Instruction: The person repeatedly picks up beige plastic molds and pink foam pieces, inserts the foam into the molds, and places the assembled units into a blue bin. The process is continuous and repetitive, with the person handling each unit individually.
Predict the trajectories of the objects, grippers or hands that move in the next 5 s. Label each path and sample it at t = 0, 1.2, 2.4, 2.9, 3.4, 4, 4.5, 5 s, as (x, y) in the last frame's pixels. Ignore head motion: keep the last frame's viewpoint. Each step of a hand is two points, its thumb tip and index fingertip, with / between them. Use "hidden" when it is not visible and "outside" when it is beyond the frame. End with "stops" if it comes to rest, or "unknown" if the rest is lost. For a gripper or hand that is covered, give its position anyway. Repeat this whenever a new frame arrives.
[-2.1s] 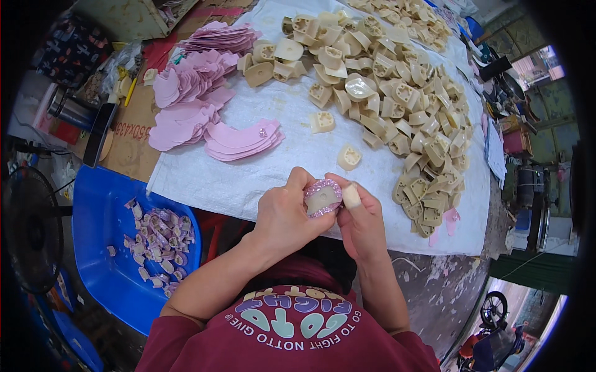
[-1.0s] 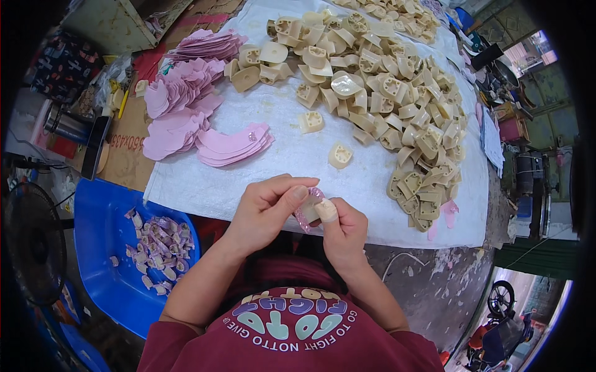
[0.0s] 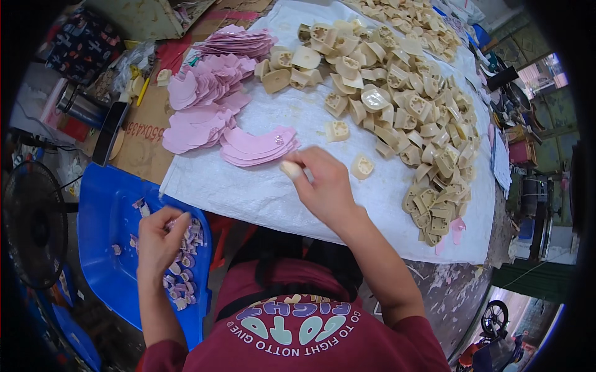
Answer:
curved pink strip with a glittery blemish: (260, 144) (290, 182) (280, 180) (313, 206) (319, 209) (468, 223) (460, 239) (463, 237)
left hand: (191, 226)/(186, 216) (289, 173)/(304, 168) (278, 167)/(292, 172) (302, 189)/(315, 196) (315, 200)/(321, 204) (352, 266)/(349, 264) (252, 189)/(252, 189) (233, 177)/(235, 176)
right hand: (290, 167)/(290, 159) (350, 204)/(357, 189) (347, 237)/(353, 217) (340, 225)/(333, 225) (361, 214)/(354, 198) (453, 212)/(448, 206) (459, 236)/(461, 236) (460, 236)/(463, 234)

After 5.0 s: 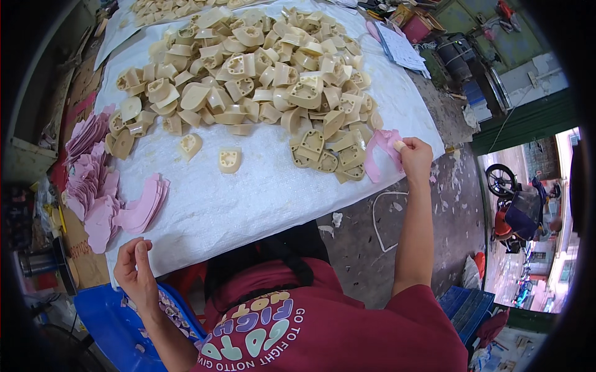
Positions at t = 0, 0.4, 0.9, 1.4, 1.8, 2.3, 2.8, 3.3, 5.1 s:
curved pink strip: (144, 206) (144, 206) (144, 206) (146, 207) (161, 213) (183, 200) (179, 192) (186, 210) (212, 216)
beige plastic heel mold: (229, 160) (229, 160) (229, 160) (229, 160) (229, 160) (241, 164) (193, 223) (207, 238) (209, 227)
left hand: (140, 245)/(143, 242) (132, 249)/(134, 245) (146, 226)/(137, 222) (163, 238)/(154, 231) (165, 208)/(177, 191) (159, 203)/(174, 184) (158, 201)/(176, 178) (166, 206)/(184, 190) (207, 230)/(201, 187)
right hand: (398, 146)/(401, 141) (415, 142)/(414, 126) (229, 160)/(211, 144) (150, 186)/(149, 184) (180, 210)/(176, 201) (248, 180)/(234, 152) (199, 240)/(186, 207) (219, 246)/(202, 225) (233, 226)/(211, 221)

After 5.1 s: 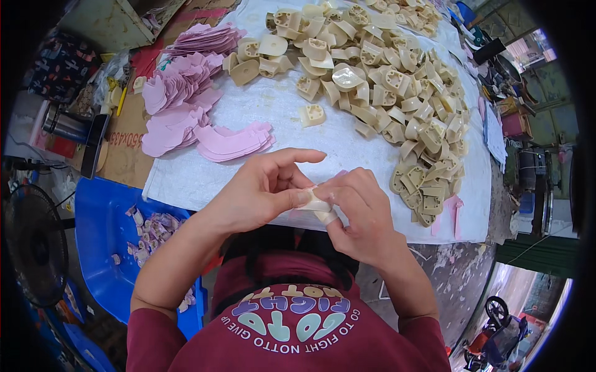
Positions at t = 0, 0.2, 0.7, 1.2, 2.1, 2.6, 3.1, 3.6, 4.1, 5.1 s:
curved pink strip: (321, 191) (305, 197) (306, 200) (312, 183) (316, 184) (313, 199) (309, 198) (306, 188) (312, 187) (313, 183)
beige plastic heel mold: (312, 199) (312, 192) (315, 191) (293, 184) (310, 180) (315, 197) (312, 196) (307, 182) (313, 185) (313, 183)
left hand: (312, 200)/(323, 160) (310, 188)/(321, 161) (302, 179)/(305, 177) (284, 195)/(278, 184) (302, 195)/(304, 187) (312, 200)/(307, 190) (312, 199)/(306, 193) (294, 170)/(314, 157) (303, 171)/(305, 137) (315, 211)/(295, 131)
right hand: (331, 210)/(323, 195) (320, 203)/(321, 187) (315, 194)/(320, 184) (328, 219)/(364, 164) (322, 207)/(321, 169) (317, 212)/(320, 194) (323, 201)/(325, 193) (310, 215)/(315, 191) (311, 186)/(305, 158) (318, 204)/(313, 156)

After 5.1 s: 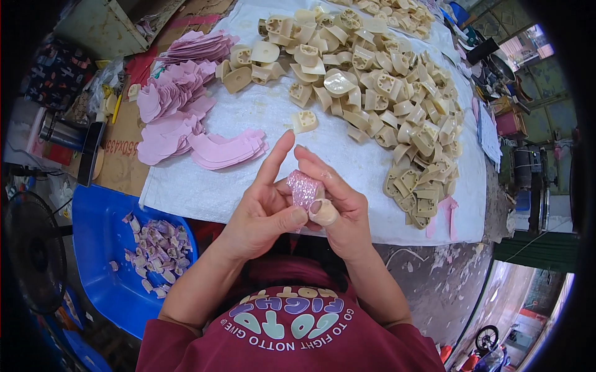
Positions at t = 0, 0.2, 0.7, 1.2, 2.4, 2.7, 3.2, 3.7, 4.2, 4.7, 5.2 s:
curved pink strip: (304, 190) (304, 202) (312, 210) (312, 198) (159, 216) hidden hidden hidden hidden hidden hidden
beige plastic heel mold: (304, 190) (307, 200) (314, 208) (312, 198) (159, 216) hidden hidden hidden hidden hidden hidden
beige plastic heel mold: (304, 121) (304, 121) (304, 121) (304, 121) (304, 121) (304, 121) (304, 121) (339, 178) (280, 212) (300, 198) (304, 198)
curved pink strip: (227, 149) (227, 149) (227, 149) (227, 149) (227, 149) (221, 152) (255, 168) (264, 162) (290, 164) (283, 177) (287, 178)
left hand: (306, 218)/(287, 139) (302, 216)/(321, 155) (305, 222)/(311, 188) (318, 208)/(302, 183) (171, 224)/(151, 207) (213, 197)/(200, 173) (241, 164)/(253, 157) (245, 146)/(260, 140) (278, 157)/(296, 149) (269, 171)/(294, 158) (275, 178)/(301, 160)
right hand: (310, 211)/(304, 163) (334, 182)/(317, 169) (330, 199)/(318, 186) (335, 181)/(316, 179) (233, 166)/(231, 147) (240, 151)/(234, 146) (289, 157)/(281, 145) (354, 175)/(343, 163) (286, 222)/(282, 184) (311, 209)/(314, 189) (313, 209)/(319, 191)

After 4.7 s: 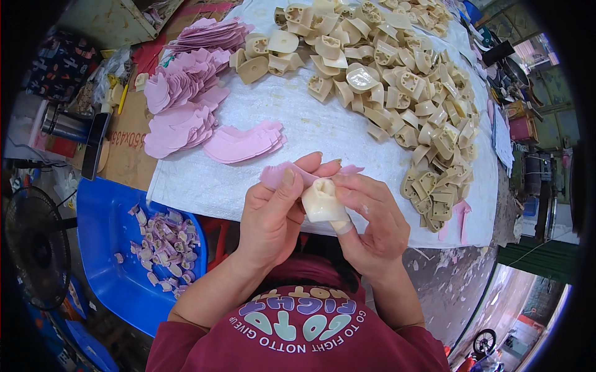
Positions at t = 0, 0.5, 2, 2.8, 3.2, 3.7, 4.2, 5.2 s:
beige plastic heel mold: (323, 200) (328, 201) (321, 204) (327, 228) (333, 218) (328, 199) (328, 201) (320, 199)
curved pink strip: (303, 175) (308, 176) (312, 209) (344, 212) (343, 213) (334, 203) (323, 208) (313, 186)
left hand: (292, 169)/(317, 156) (298, 178)/(325, 159) (308, 190)/(319, 187) (313, 238)/(322, 234) (319, 229)/(326, 222) (317, 206)/(323, 200) (330, 203)/(322, 200) (307, 178)/(308, 140)
right hand: (332, 211)/(339, 192) (334, 211)/(344, 194) (325, 210)/(325, 200) (361, 241)/(378, 167) (364, 220)/(350, 205) (331, 221)/(337, 197) (338, 206)/(341, 196) (333, 196)/(319, 165)

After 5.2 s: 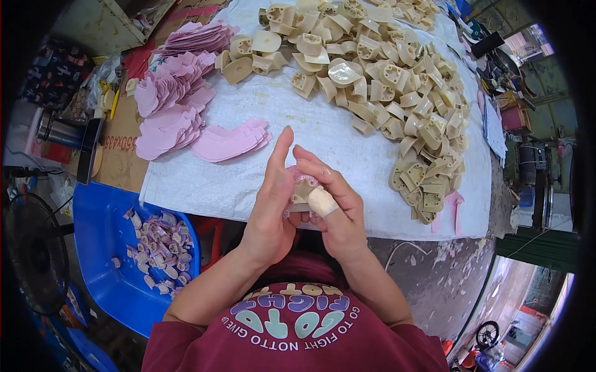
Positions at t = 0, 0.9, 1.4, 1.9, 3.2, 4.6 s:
beige plastic heel mold: (302, 193) (299, 178) (310, 197) (312, 196) (298, 175) hidden
curved pink strip: (298, 182) (294, 174) (307, 203) (309, 201) (298, 173) hidden
curved pink strip: (231, 140) (231, 140) (231, 140) (231, 140) (231, 140) (273, 165)
left hand: (286, 172)/(289, 136) (290, 171)/(288, 133) (292, 209)/(325, 152) (299, 209)/(304, 181) (299, 194)/(286, 163) (264, 161)/(265, 153)
right hand: (315, 190)/(300, 160) (307, 182)/(296, 158) (324, 180)/(306, 173) (324, 188)/(313, 174) (297, 185)/(293, 158) (341, 91)/(346, 69)

